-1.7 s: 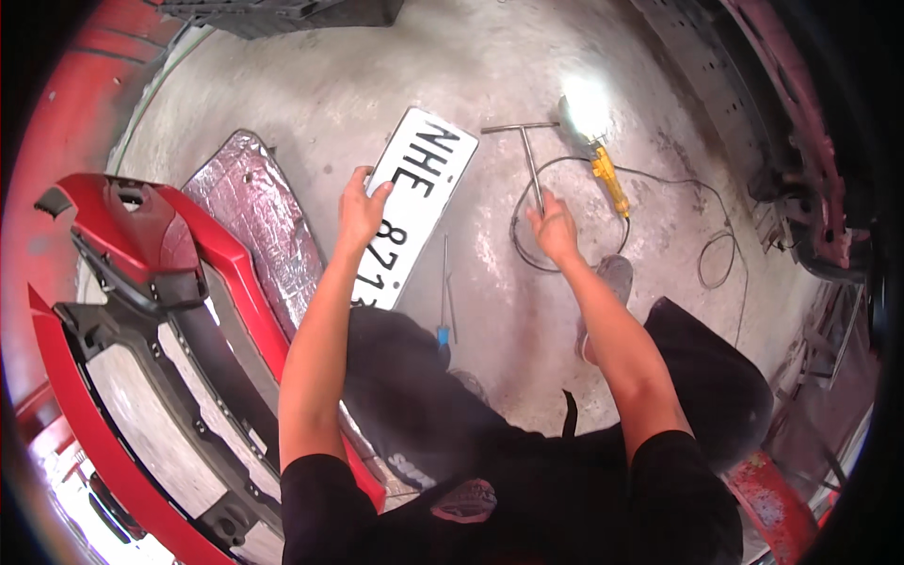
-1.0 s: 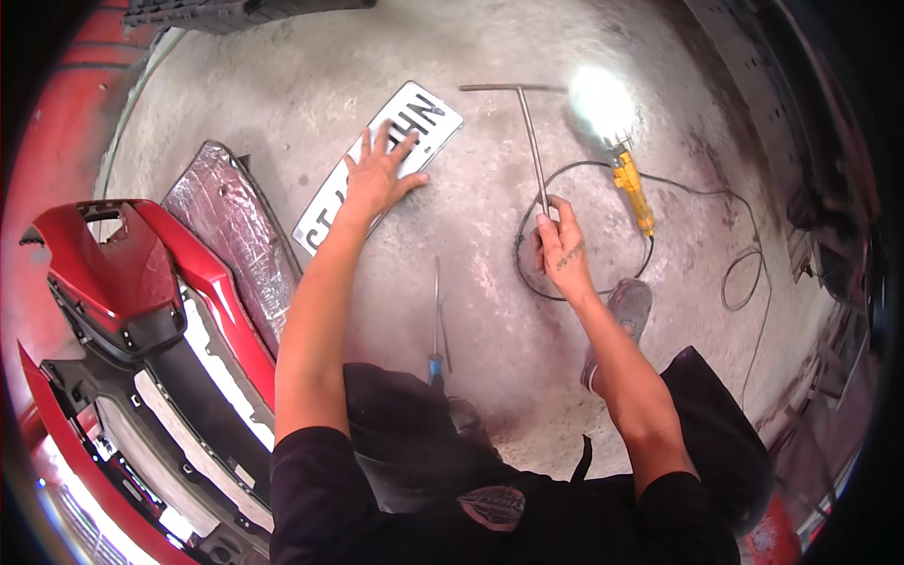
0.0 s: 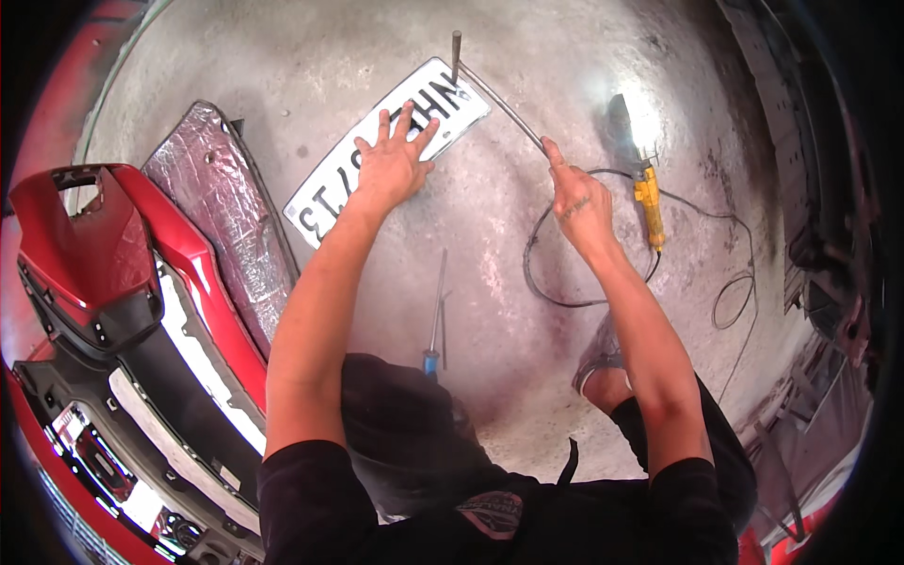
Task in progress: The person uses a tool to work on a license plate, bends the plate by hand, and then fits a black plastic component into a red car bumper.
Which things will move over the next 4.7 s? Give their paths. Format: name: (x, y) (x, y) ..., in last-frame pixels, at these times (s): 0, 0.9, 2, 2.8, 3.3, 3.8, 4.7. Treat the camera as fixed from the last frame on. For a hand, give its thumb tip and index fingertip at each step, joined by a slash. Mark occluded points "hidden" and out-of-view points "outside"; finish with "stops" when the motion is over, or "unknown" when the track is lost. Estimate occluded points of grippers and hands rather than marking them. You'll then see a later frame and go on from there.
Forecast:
metal T-handle wrench: (514, 117) (517, 125) (519, 117) (535, 132) (520, 119) (507, 131) (512, 141)
right hand: (564, 181)/(547, 136) (564, 206)/(546, 154) (558, 194)/(546, 148) (567, 206)/(558, 165) (559, 197)/(545, 152) (558, 206)/(539, 158) (550, 210)/(540, 168)

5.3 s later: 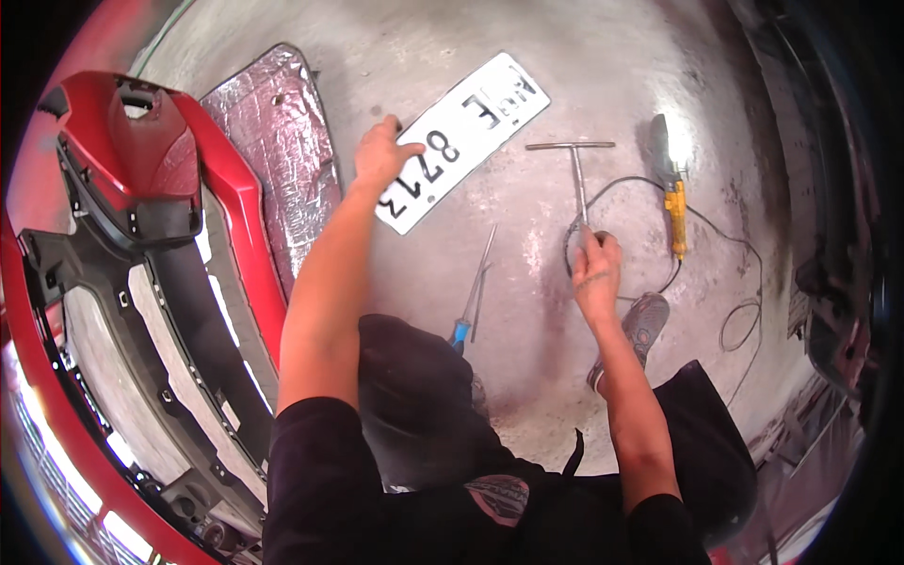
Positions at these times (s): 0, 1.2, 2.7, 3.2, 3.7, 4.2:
white license plate: (452, 141) (516, 107) (560, 129) (565, 180) (568, 192) (571, 201)
metal T-handle wrench: (581, 192) (589, 215) stops
left hand: (419, 146)/(398, 127) (491, 154)/(479, 126) (495, 108)/(451, 87) (533, 173)/(505, 147) (537, 186)/(521, 170) (540, 187)/(518, 179)
right hand: (582, 251)/(585, 229) (564, 245)/(553, 206) (620, 223)/(618, 179) (666, 261)/(678, 249) (602, 218)/(622, 229) (618, 229)/(622, 227)

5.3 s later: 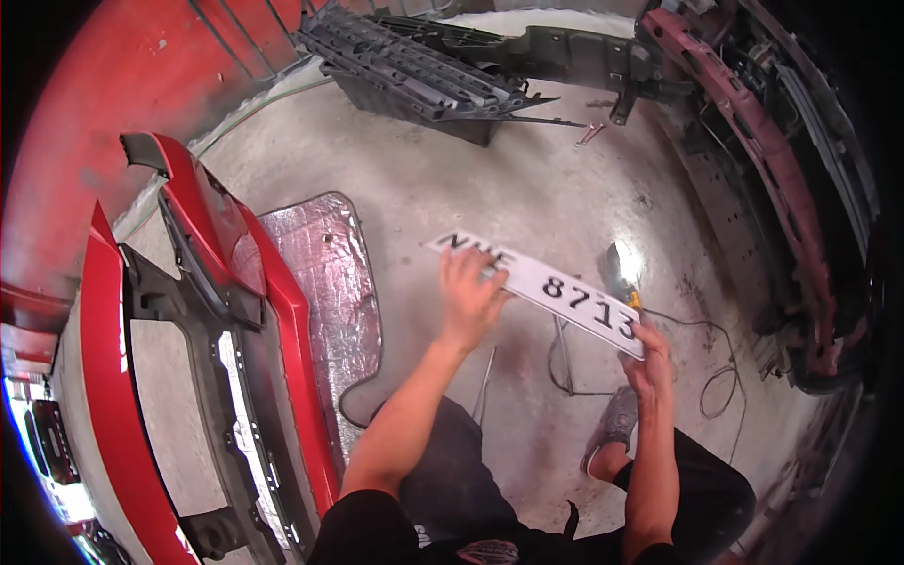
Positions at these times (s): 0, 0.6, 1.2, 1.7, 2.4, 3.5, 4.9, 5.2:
white license plate: (541, 287) (478, 240) (435, 262) (440, 191) (463, 82) hidden hidden hidden
red car bumper with black grille: (226, 381) (226, 381) (226, 381) (226, 381) (226, 381) (226, 381) (220, 440) (233, 429)
ribbed black plastic panel: (410, 71) (410, 71) (412, 70) (410, 50) (427, 31) (447, 32) (476, 95) (476, 95)
left hand: (502, 290)/(501, 269) (491, 287)/(455, 258) (428, 304)/(406, 281) (444, 230)/(417, 213) (469, 104)/(439, 107) (413, 49)/(412, 43) (233, 438)/(183, 403) (239, 420)/(194, 385)
right hand: (635, 325)/(624, 308) (575, 282)/(580, 253) (500, 121)/(500, 109) (488, 85)/(482, 80) (493, 71)/(484, 61) (495, 73)/(493, 73) (599, 332)/(585, 321) (623, 378)/(616, 374)

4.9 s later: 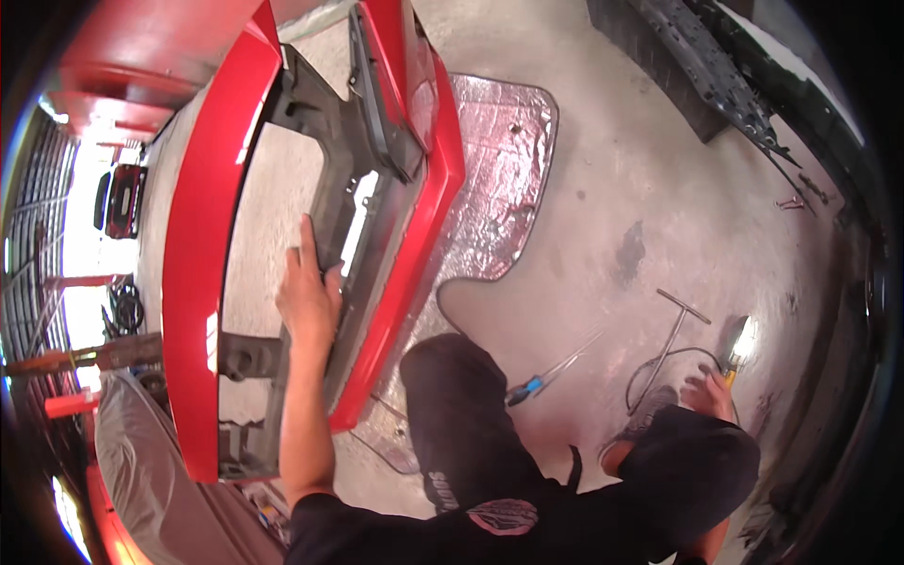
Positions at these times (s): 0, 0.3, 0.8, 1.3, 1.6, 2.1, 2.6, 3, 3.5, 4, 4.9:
metal T-handle wrench: (662, 356) (662, 356) (662, 356) (672, 340) (663, 340) (667, 328) (673, 334) (670, 329) (678, 326) (672, 331) (671, 333)
red car bumper with black grille: (322, 268) (344, 263) (342, 270) (330, 291) (324, 295) (309, 277) (300, 260) (287, 255) (308, 274) (365, 286) (369, 301)
left hand: (335, 270)/(302, 216) (352, 257)/(325, 204) (321, 256)/(298, 215) (327, 286)/(295, 232) (315, 292)/(293, 232) (276, 292)/(258, 243) (252, 270)/(244, 217) (240, 264)/(234, 217) (274, 277)/(260, 222) (357, 306)/(328, 252) (361, 350)/(351, 305)
right hand: (697, 389)/(693, 370) (679, 441)/(675, 431) (678, 389)/(688, 382) (652, 347)/(661, 348) (648, 349)/(658, 347) (648, 347)/(657, 345) (656, 348)/(660, 352) (660, 346)/(663, 351) (668, 346)/(679, 344) (660, 349)/(669, 352) (657, 348)/(666, 354)

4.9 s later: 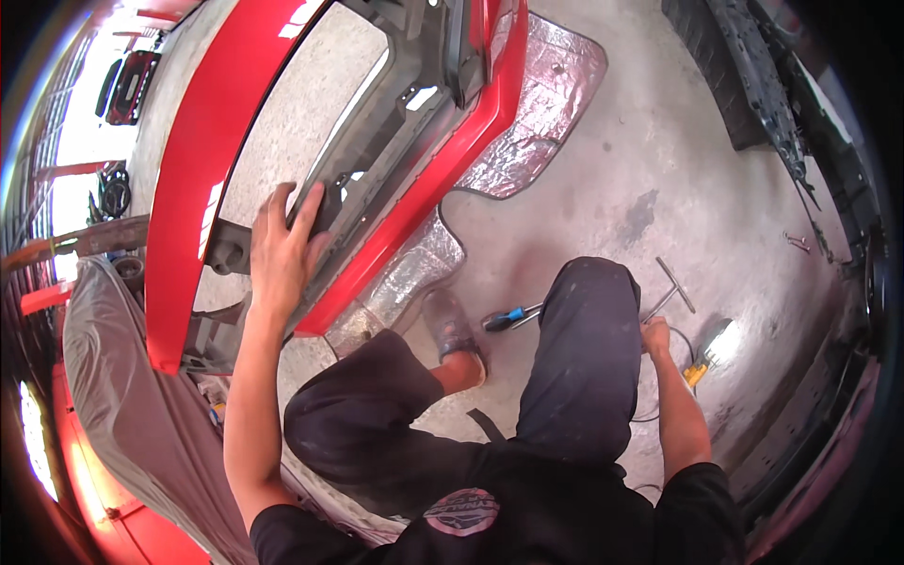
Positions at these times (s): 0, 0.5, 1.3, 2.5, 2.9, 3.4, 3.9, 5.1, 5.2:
metal T-handle wrench: (655, 309) (674, 304) (657, 310) hidden hidden hidden hidden hidden hidden
red car bumper with black grille: (339, 184) (346, 189) (298, 259) (264, 281) (260, 276) (286, 282) (271, 284) (276, 266) (270, 266)
left hand: (319, 237)/(317, 183) (293, 269)/(306, 228) (318, 361)/(287, 316) (306, 312)/(302, 306) (305, 316)/(299, 308) (308, 336)/(296, 327) (311, 333)/(289, 326) (318, 293)/(320, 277) (314, 293)/(311, 276)
right hand: (635, 321)/(643, 330) (641, 315)/(651, 327) (650, 301)/(653, 311) (284, 282)/(243, 280) (272, 277)/(241, 277) (281, 286)/(246, 287) (272, 276)/(242, 283) (276, 279)/(239, 280) (271, 277)/(236, 274)

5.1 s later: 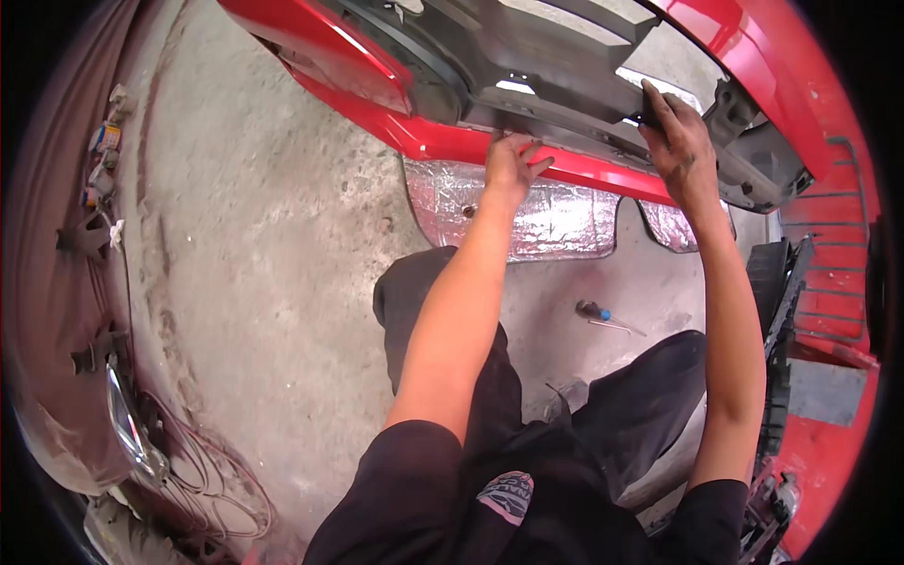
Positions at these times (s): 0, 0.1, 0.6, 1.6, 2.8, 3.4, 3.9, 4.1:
red car bumper with black grille: (593, 92) (586, 82) (619, 70) (621, 59) (601, 76) (582, 29) stops
left hand: (523, 137)/(511, 123) (528, 134)/(507, 112) (546, 105)/(543, 91) (568, 112)/(555, 73) (563, 122)/(556, 86) (406, 77)/(384, 49) (426, 52)/(406, 45) (430, 60)/(406, 56)
right hand: (650, 126)/(645, 79) (643, 116)/(639, 70) (692, 51)/(688, 19) (690, 18)/(689, 3) (644, 123)/(619, 112) (655, 116)/(639, 102) (650, 112)/(619, 76) (644, 109)/(615, 72)

